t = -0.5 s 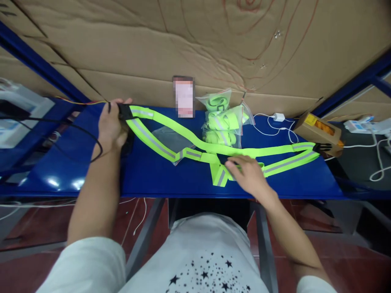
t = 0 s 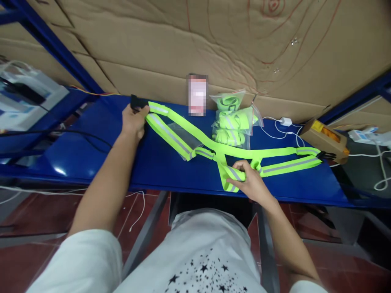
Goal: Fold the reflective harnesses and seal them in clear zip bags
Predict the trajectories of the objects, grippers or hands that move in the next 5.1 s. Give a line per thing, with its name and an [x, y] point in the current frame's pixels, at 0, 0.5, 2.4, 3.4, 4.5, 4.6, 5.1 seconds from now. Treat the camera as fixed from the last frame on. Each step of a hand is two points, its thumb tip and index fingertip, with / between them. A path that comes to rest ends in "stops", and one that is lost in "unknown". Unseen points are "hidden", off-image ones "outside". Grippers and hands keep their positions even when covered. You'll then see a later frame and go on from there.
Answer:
neon green reflective harness: [226, 156] [226, 158] [212, 149] [222, 158] [218, 164] stops
left hand: [149, 106]/[144, 103] [135, 101]/[128, 95] [95, 100]/[96, 91] unknown
right hand: [228, 179]/[233, 169] [248, 170]/[244, 168] [285, 194]/[284, 187] [310, 132]/[318, 121] [234, 140]/[222, 129] stops

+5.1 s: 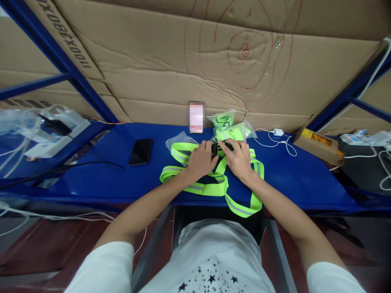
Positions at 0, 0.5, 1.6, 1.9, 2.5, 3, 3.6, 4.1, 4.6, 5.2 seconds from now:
neon green reflective harness: [218, 175] [217, 175] [219, 174] [221, 171] [222, 168] [212, 168] [211, 173] [219, 165] [218, 169] [214, 164]
left hand: [215, 155]/[213, 147] [214, 154]/[213, 145] [216, 158]/[219, 131] [219, 165]/[218, 124] [230, 149]/[229, 145] [223, 155]/[224, 146] [227, 168]/[226, 160] [227, 173]/[231, 164] [227, 161]/[225, 156] [222, 146]/[223, 140]
right hand: [229, 150]/[218, 141] [222, 156]/[212, 142] [216, 168]/[216, 141] [224, 157]/[222, 147] [231, 135]/[233, 144] [221, 143]/[212, 136] [215, 158]/[213, 149] [228, 137]/[234, 146] [218, 155]/[218, 132] [219, 143]/[217, 141]

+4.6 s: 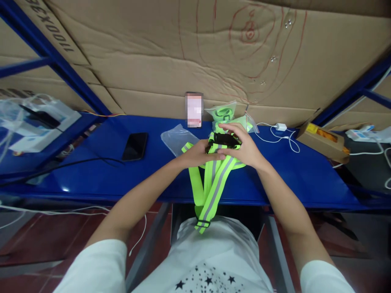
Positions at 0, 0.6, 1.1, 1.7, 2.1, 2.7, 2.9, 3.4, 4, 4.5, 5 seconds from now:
left hand: [227, 159]/[225, 152] [222, 142]/[223, 135] [222, 153]/[222, 142] [225, 162]/[230, 151] [227, 167]/[230, 159] [225, 162]/[224, 155] [227, 164]/[230, 165] [229, 169]/[233, 171] [227, 171]/[237, 170] [229, 169]/[237, 169] [227, 170]/[230, 168]
right hand: [218, 152]/[217, 127] [219, 139]/[216, 136] [215, 147]/[214, 132] [223, 133]/[223, 136] [221, 138]/[221, 136] [213, 151]/[210, 140] [222, 138]/[223, 146] [220, 140]/[218, 140] [223, 140]/[221, 141] [221, 138]/[221, 139] [213, 158]/[209, 141]

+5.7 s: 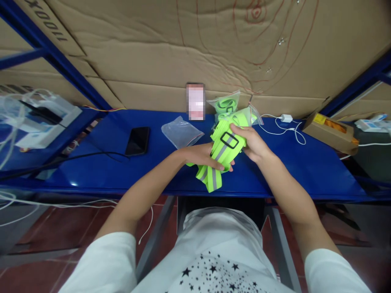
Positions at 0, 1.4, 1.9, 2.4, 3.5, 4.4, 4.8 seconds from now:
neon green reflective harness: [223, 151] [268, 126] [220, 134] [228, 137] [226, 148] stops
left hand: [227, 171]/[234, 164] [229, 158]/[231, 159] [233, 155]/[234, 133] [231, 155]/[232, 130] [233, 171]/[234, 164] [221, 170]/[220, 162] [230, 167]/[231, 154]
right hand: [230, 124]/[223, 133] [270, 102]/[263, 93] [211, 140]/[209, 113] [223, 133]/[222, 106] [232, 125]/[227, 133] [234, 138]/[234, 132] [232, 133]/[226, 139]

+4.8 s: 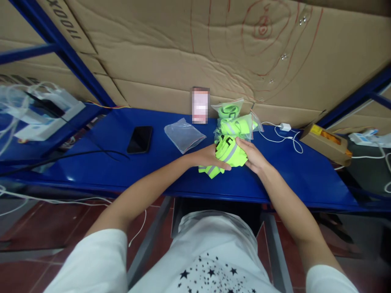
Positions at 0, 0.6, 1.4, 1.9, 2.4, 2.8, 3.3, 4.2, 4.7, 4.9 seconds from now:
neon green reflective harness: [227, 155] [227, 154] [232, 144] [233, 143] [229, 150] [225, 147] [226, 149] [227, 149] [228, 144] [225, 146]
clear zip bag: [184, 135] [184, 135] [184, 135] [184, 135] [184, 135] [184, 135] [184, 135] [184, 135] [182, 147] [181, 151]
left hand: [231, 170]/[232, 158] [232, 171]/[232, 160] [231, 144]/[217, 157] [233, 151]/[230, 164] [232, 168]/[238, 138] [227, 142]/[226, 135] [226, 145]/[235, 134] [232, 158]/[223, 142] unknown
right hand: [235, 138]/[228, 143] [223, 156]/[227, 135] [242, 133]/[232, 136] [236, 127]/[225, 134] [227, 141]/[221, 144] [228, 138]/[220, 136] [225, 138]/[223, 138] [223, 149]/[223, 136] [230, 137]/[231, 130] [226, 139]/[229, 131]

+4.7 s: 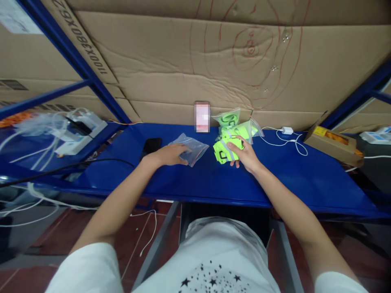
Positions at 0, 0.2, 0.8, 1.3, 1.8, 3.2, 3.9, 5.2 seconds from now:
neon green reflective harness: [227, 150] [225, 152] [228, 146] [229, 146] [227, 148] [225, 156] [221, 161] [218, 160]
clear zip bag: [185, 155] [185, 159] [198, 165] [200, 157] [207, 160] [202, 177] [206, 178] [213, 172]
right hand: [228, 143]/[230, 137] [225, 145]/[229, 138] [230, 140]/[233, 137] [229, 140]/[233, 136] [225, 149]/[227, 140] [224, 153]/[224, 143] [223, 154]/[222, 159] [224, 153]/[221, 148]

